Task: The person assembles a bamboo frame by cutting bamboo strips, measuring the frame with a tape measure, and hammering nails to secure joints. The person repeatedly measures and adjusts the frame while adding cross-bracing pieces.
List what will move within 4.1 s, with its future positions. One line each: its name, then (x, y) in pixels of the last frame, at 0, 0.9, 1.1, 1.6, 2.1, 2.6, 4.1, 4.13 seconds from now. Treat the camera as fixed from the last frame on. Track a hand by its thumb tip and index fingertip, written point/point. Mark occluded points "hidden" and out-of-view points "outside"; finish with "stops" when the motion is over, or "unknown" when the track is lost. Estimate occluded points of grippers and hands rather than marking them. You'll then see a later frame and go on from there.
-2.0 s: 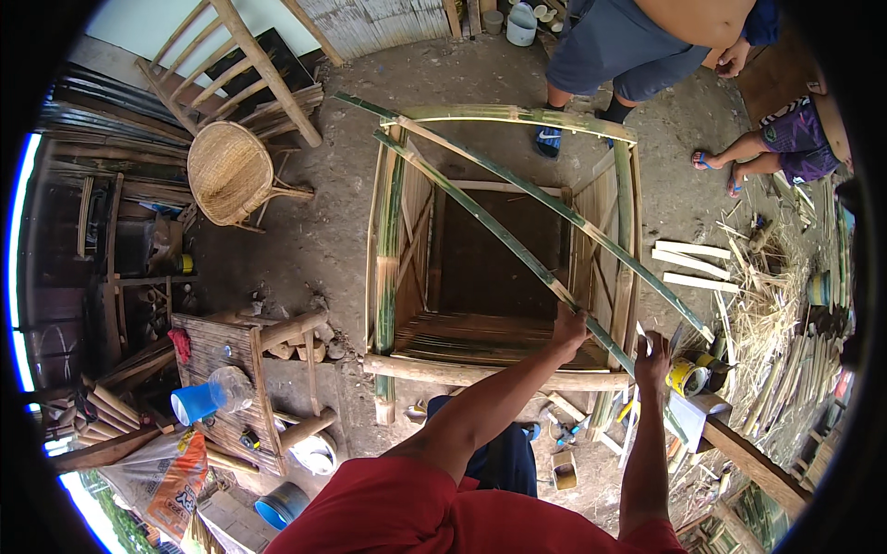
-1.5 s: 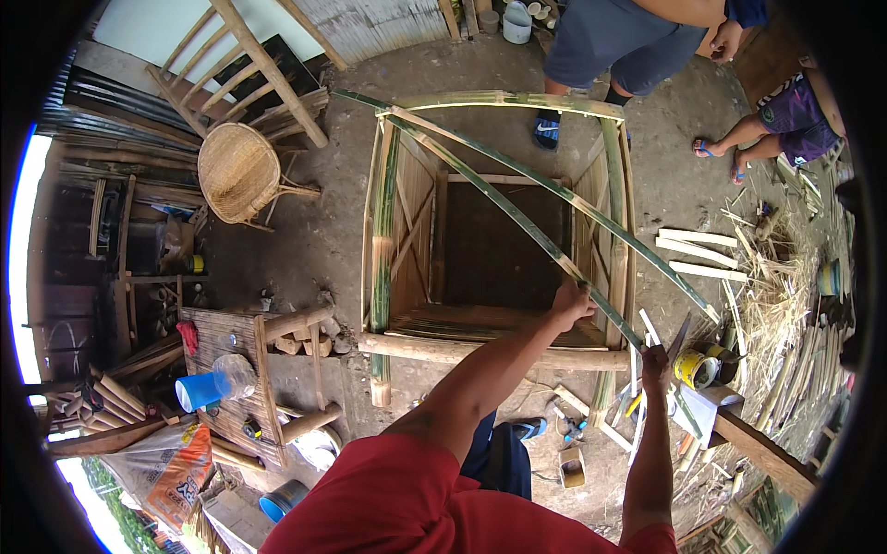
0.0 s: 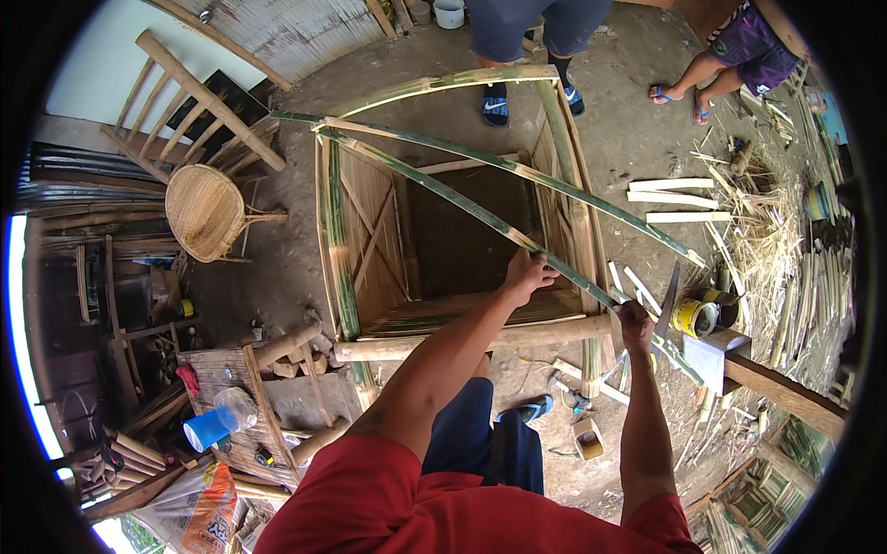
green bamboo strip: (513, 233) (529, 269) (530, 268) (553, 349) (537, 385) (594, 324) (578, 328) (579, 328)
blue-handled hand saw: (573, 399) (573, 399) (573, 399) (573, 399) (573, 399) (606, 384) (611, 337) (612, 337)
left hand: (543, 252)/(541, 253) (587, 308)/(586, 301) (589, 308)/(585, 300) (627, 382)/(619, 373) (599, 389)/(593, 385) (599, 337)/(593, 336) (578, 343)/(583, 333) (579, 342)/(583, 334)
right hand: (614, 307)/(621, 311) (605, 320)/(616, 323) (604, 319)/(613, 322) (674, 394)/(683, 390) (617, 424)/(617, 423) (581, 393)/(592, 392) (592, 352)/(597, 352) (592, 351)/(598, 352)

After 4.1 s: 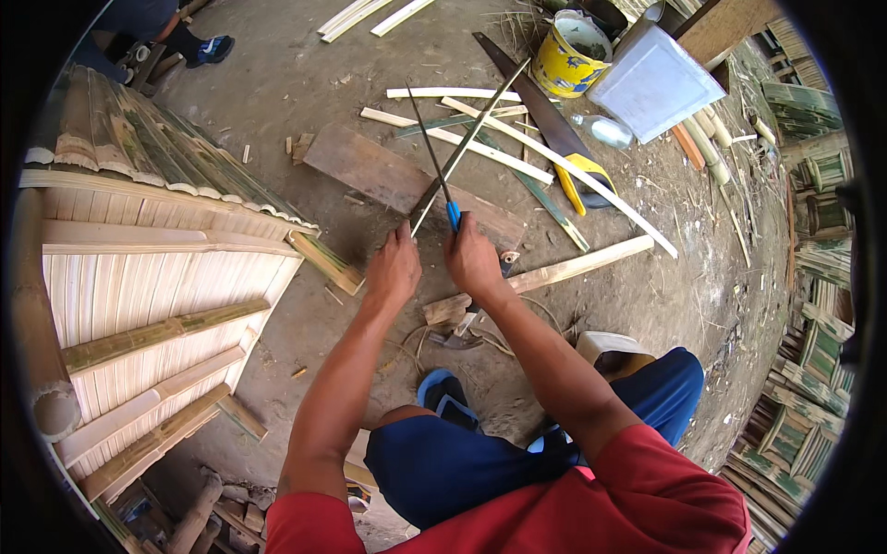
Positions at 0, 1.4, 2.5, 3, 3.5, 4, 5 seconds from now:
green bamboo strip: (413, 229) (317, 360) (304, 357) (304, 357) (304, 357) (304, 357) (300, 386)
blue-handled hand saw: (441, 177) (434, 215) stops
claw hammer: (467, 319) (471, 301) (412, 402) (361, 468) (381, 440) (381, 436) (383, 371)
left hand: (411, 248)/(404, 229) (372, 342)/(365, 318) (349, 461)/(357, 459) (349, 472)/(353, 470) (356, 439)/(354, 439) (356, 450)/(353, 448) (321, 376)/(320, 376)
right hand: (450, 237)/(464, 228) (466, 322)/(455, 312) (385, 397)/(390, 391) (350, 462)/(354, 457) (367, 433)/(380, 430) (368, 431)/(379, 428) (386, 372)/(385, 362)

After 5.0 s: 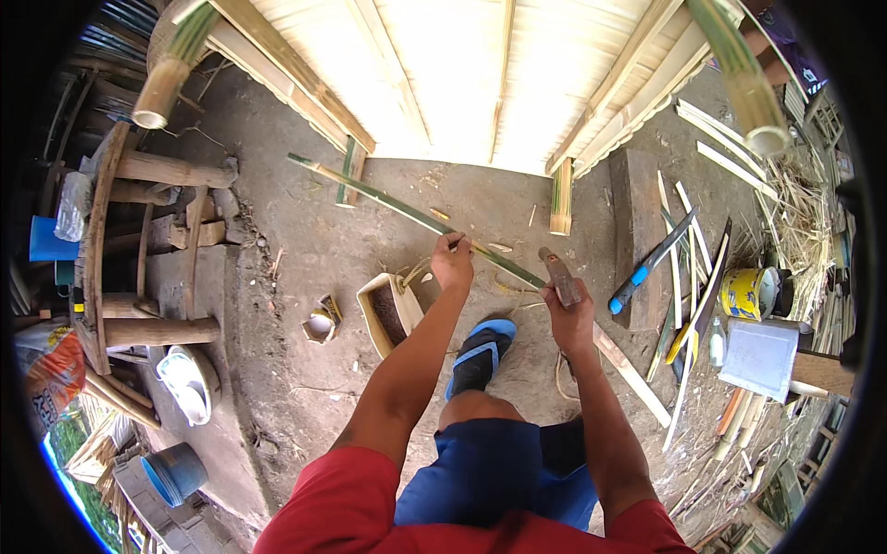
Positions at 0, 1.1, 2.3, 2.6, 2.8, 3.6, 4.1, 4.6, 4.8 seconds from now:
green bamboo strip: (427, 222) outside outside outside outside outside outside outside outside
claw hammer: (564, 291) (737, 11) (721, 31) (725, 25) (715, 24) (710, 11) (715, 12) hidden hidden
left hand: (465, 238)/(461, 237) outside outside outside outside outside outside outside outside
right hand: (546, 294)/(553, 288) outside/(727, 12) (710, 21)/(713, 29) (707, 14)/(717, 25) (708, 21)/(717, 29) (705, 5)/(710, 16) (709, 4)/(713, 16) unknown

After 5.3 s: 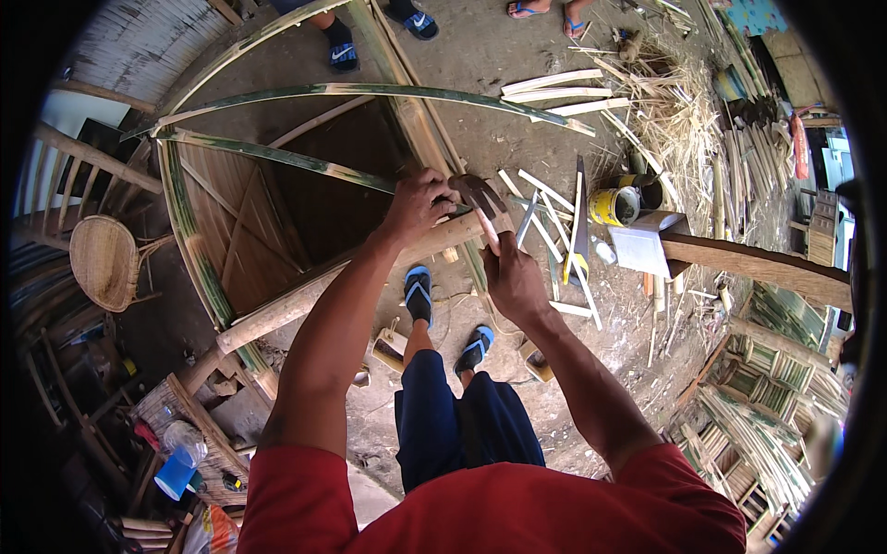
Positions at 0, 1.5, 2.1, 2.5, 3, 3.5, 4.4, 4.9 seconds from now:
claw hammer: (492, 235) (496, 235) (497, 241) (489, 239) (497, 234) (494, 235) (445, 369) (444, 374)
left hand: (450, 205)/(448, 193) (463, 253)/(462, 235) (453, 209)/(449, 199) (453, 212)/(449, 198) (439, 196)/(445, 189) (439, 188)/(446, 173) (407, 365)/(404, 361) (404, 354)/(402, 353)
right hand: (488, 254)/(500, 246) (472, 251)/(469, 255) (498, 266)/(502, 253) (489, 259)/(498, 258) (498, 258)/(503, 247) (494, 258)/(503, 255) (440, 377)/(445, 378) (439, 383)/(443, 384)

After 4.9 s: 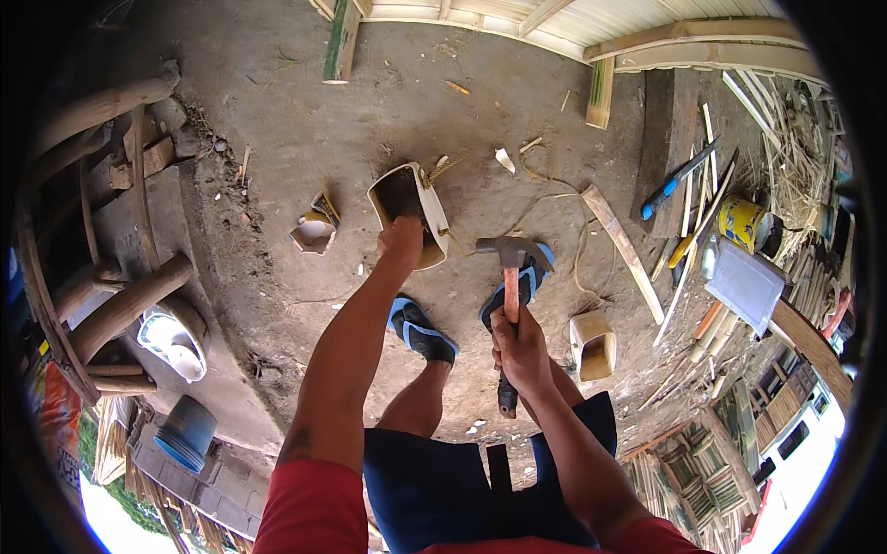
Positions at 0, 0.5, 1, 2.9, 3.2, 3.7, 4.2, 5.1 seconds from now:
claw hammer: (511, 305) (515, 332) (541, 439) hidden hidden hidden hidden hidden
left hand: (416, 229)/(411, 225) (408, 260)/(403, 259) (399, 330)/(407, 330) unknown
right hand: (493, 317)/(495, 323) (496, 350)/(497, 356) (495, 458)/(489, 459) unknown

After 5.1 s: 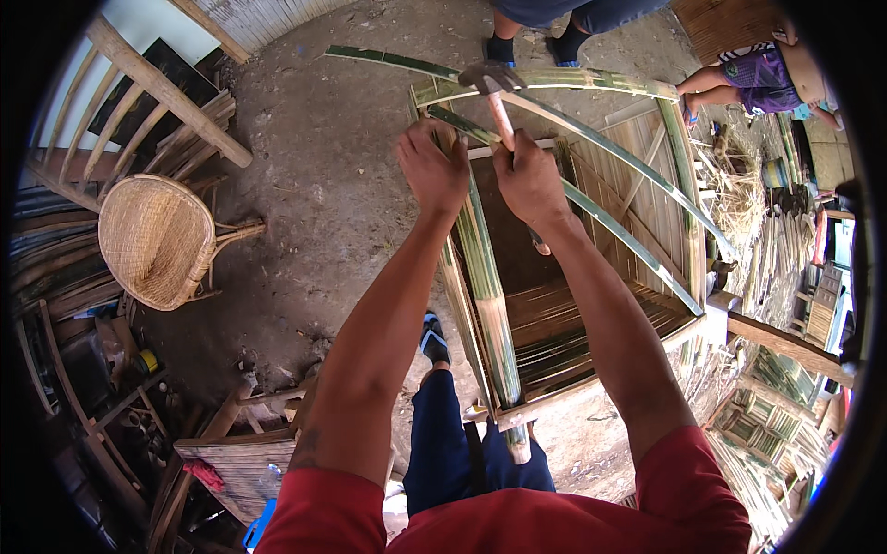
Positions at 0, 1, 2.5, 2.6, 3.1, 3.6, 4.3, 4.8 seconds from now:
long curved green bamboo strip: (571, 126) (571, 126) (571, 126) (571, 126) (681, 195) (723, 347) (781, 457) (776, 493)
claw hammer: (504, 132) (488, 139) (567, 214) (620, 271) (643, 414) (612, 406) hidden hidden
left hand: (472, 146)/(437, 123) (450, 117)/(445, 112) (450, 152)/(452, 136) (511, 203)/(520, 194) (640, 166)/(625, 164) (693, 311)/(681, 293) (715, 422)/(713, 412) (665, 478)/(666, 469)
right hand: (498, 153)/(510, 152) (497, 159)/(502, 159) (559, 221)/(569, 229) (609, 280)/(615, 287) (636, 411)/(632, 412) (607, 415)/(603, 414) (703, 441)/(718, 430) (706, 453)/(708, 441)

